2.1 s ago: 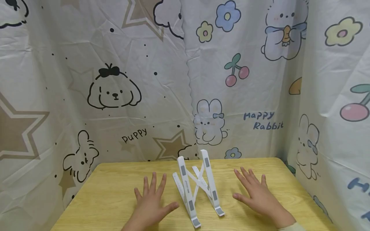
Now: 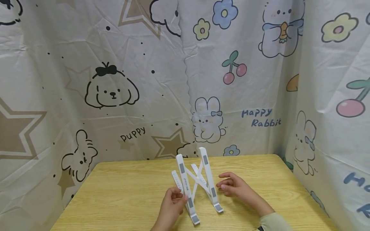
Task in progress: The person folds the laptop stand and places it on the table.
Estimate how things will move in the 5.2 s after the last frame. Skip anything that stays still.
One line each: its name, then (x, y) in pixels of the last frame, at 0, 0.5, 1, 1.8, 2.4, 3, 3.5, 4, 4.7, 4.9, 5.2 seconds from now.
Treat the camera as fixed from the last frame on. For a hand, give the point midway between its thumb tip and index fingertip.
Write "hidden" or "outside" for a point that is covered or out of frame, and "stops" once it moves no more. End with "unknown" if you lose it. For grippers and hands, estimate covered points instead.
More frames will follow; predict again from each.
left hand: (184, 191) (187, 194) (187, 193) (186, 189) (185, 190) (188, 191) (190, 191) (192, 191) (195, 190) stops
right hand: (219, 179) (213, 182) (212, 182) (214, 190) (214, 192) (213, 192) (212, 192) (211, 192) (210, 191) stops

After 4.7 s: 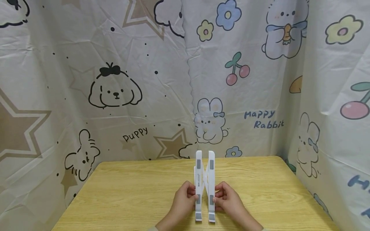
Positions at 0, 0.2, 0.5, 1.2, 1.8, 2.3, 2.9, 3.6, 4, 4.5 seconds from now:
white folding laptop stand: (205, 182) (205, 182) (205, 183) (205, 184) (205, 185) (205, 185) (205, 185) (209, 185) (210, 185) (212, 186)
left hand: (197, 191) (198, 192) (198, 191) (199, 191) (199, 192) (200, 204) (202, 209) (200, 207) stops
right hand: (212, 192) (211, 192) (210, 192) (208, 191) (208, 192) (216, 166) (207, 153) (212, 153) (215, 151) (218, 154)

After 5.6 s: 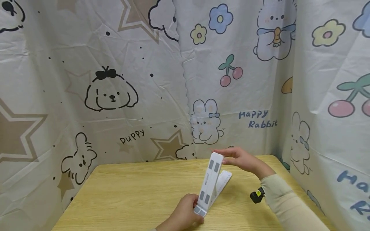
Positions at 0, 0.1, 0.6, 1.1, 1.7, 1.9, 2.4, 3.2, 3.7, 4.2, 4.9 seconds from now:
white folding laptop stand: (210, 184) (212, 184) (215, 186) (214, 187) (214, 188) (211, 189) (205, 189) (207, 192) (207, 192) (208, 193) (206, 189)
left hand: (202, 209) (202, 209) (201, 207) (199, 205) (196, 204) (193, 203) (188, 201) (209, 172) (217, 166) (217, 167) (215, 164)
right hand: (216, 156) (218, 156) (224, 160) (223, 159) (223, 164) (220, 165) (217, 166) (225, 173) (229, 183) (230, 191) (232, 192)

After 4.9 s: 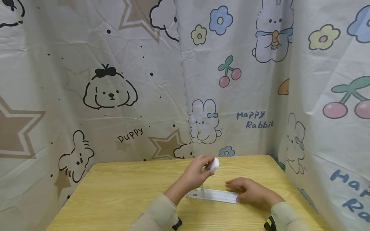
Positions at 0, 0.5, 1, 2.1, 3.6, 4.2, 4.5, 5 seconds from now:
white folding laptop stand: (205, 187) (205, 188) (206, 186) (206, 187) (200, 188) (196, 188) stops
left hand: (213, 163) (214, 165) (211, 161) (211, 161) (203, 163) (197, 164) stops
right hand: (229, 191) (231, 193) (227, 197) (225, 199) (209, 205) (202, 207) stops

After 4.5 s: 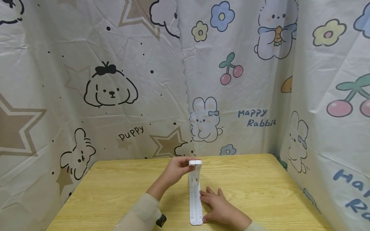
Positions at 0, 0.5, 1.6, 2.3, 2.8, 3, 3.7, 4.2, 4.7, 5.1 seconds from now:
left hand: (196, 163) (196, 163) (187, 175) (191, 185) (191, 185) (191, 185) (191, 180) (190, 177) (191, 172) (192, 172)
right hand: (200, 206) (200, 205) (199, 182) (198, 183) (198, 182) (198, 182) (197, 180) (197, 179) (196, 172) (196, 171)

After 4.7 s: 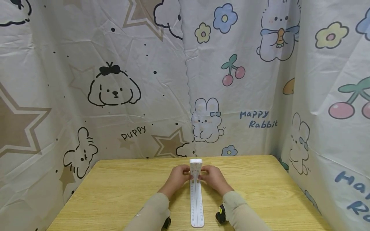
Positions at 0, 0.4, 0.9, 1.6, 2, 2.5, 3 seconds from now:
white folding laptop stand: (196, 187) (196, 187) (196, 187) (196, 188) (197, 191) (196, 194) (196, 196)
left hand: (193, 172) (193, 172) (193, 172) (193, 177) (193, 180) (193, 183) (193, 185)
right hand: (197, 172) (198, 171) (197, 172) (197, 176) (197, 179) (197, 181) (197, 183)

